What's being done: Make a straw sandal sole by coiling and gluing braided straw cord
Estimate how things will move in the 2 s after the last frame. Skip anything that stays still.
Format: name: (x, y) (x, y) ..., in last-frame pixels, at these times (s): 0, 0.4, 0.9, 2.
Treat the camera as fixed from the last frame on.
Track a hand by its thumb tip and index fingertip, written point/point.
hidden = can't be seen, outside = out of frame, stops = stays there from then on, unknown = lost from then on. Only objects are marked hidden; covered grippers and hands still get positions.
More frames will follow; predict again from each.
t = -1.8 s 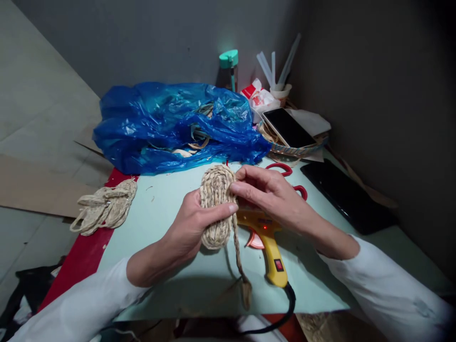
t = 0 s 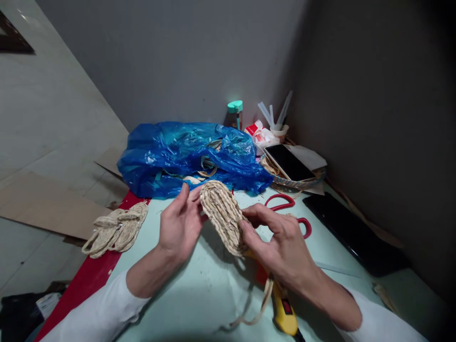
coiled straw sole with braided tail: (224, 219) (225, 224) (225, 237) (232, 243)
left hand: (192, 180)/(213, 184) (203, 188)/(207, 177) (214, 213)/(214, 203) (215, 218)/(217, 208)
right hand: (244, 222)/(242, 227) (244, 223)/(244, 230) (246, 231)/(239, 225) (270, 233)/(277, 243)

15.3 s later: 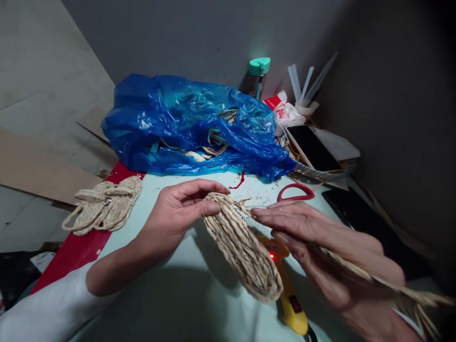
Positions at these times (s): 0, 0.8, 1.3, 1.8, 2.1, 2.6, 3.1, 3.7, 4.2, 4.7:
coiled straw sole with braided tail: (242, 247) (245, 259) (246, 261) (244, 255) (241, 258) (243, 258) (243, 253) (239, 250) (233, 240) (245, 239)
left hand: (225, 204)/(227, 192) (228, 208)/(228, 201) (230, 212)/(231, 207) (230, 212)/(232, 205) (229, 211)/(229, 205) (229, 207)/(229, 201) (225, 206)/(225, 197) (226, 205)/(223, 195) (224, 198)/(221, 190) (224, 191)/(220, 181)
right hand: (283, 233)/(262, 224) (278, 249)/(260, 239) (274, 236)/(260, 228) (272, 239)/(262, 237) (266, 242)/(254, 227) (264, 248)/(266, 230) (267, 245)/(272, 236) (267, 250)/(267, 241) (252, 283)/(256, 223) (246, 323)/(271, 206)

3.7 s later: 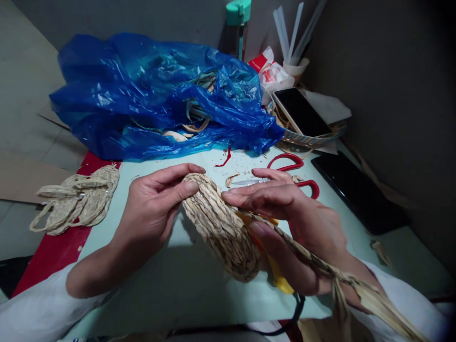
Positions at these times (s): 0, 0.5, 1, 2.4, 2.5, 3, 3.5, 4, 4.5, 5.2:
coiled straw sole with braided tail: (221, 227) (215, 217) (225, 214) (307, 219) (305, 219) (285, 206) (245, 212) (260, 241) (274, 270) (264, 275)
left hand: (205, 181)/(202, 172) (203, 175)/(200, 166) (198, 165)/(195, 155) (257, 213)/(279, 156) (253, 210)/(276, 158) (232, 195)/(257, 150) (210, 197)/(228, 168) (229, 223)/(253, 207) (236, 236)/(270, 222) (219, 238)/(264, 226)
right hand: (251, 222)/(248, 213) (236, 258)/(237, 196) (229, 299)/(248, 172) unknown

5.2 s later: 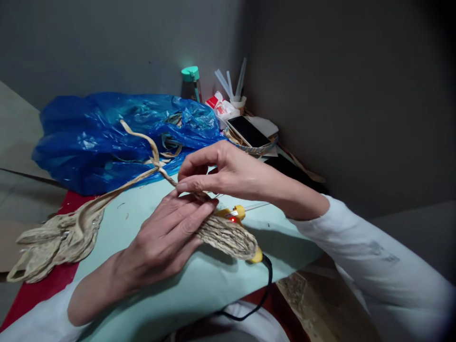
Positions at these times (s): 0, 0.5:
coiled straw sole with braided tail: (222, 235) (171, 207)
left hand: (198, 229)/(216, 205) (161, 211)/(154, 178)
right hand: (173, 191)/(183, 193) (242, 220)/(258, 227)

